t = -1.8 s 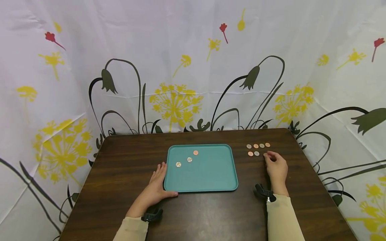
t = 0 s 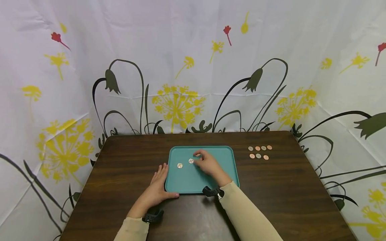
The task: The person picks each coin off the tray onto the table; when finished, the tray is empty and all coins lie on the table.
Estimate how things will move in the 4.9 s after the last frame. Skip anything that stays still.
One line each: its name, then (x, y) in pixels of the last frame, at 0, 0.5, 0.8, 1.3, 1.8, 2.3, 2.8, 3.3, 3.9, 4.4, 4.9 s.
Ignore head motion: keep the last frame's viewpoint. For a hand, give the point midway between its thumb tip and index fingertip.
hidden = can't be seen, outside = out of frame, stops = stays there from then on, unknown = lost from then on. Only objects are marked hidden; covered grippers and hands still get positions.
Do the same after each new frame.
silver coin: (191, 161) (191, 161) (193, 163) (210, 155) (265, 153) (273, 158) stops
right hand: (186, 157) (184, 160) (186, 163) (204, 154) (257, 151) (265, 156) (265, 157) (267, 158) (267, 158) (238, 146) (189, 151)

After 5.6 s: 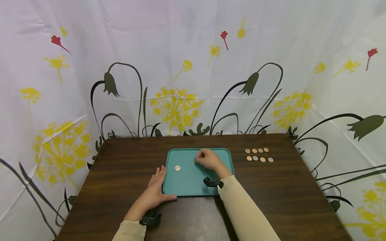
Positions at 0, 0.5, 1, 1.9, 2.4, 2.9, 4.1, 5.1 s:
copper coin: (195, 159) (218, 160) (251, 161) (252, 165) stops
right hand: (189, 159) (211, 160) (244, 160) (245, 164) (245, 164) (246, 164) (171, 170) (174, 173)

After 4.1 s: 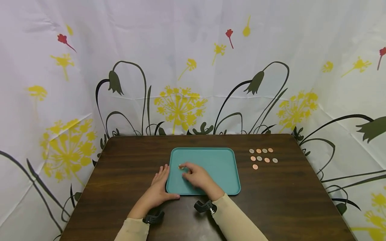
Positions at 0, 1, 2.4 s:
pale gold-toned coin: (181, 167) (184, 173) (264, 165)
right hand: (174, 169) (177, 172) (257, 164)

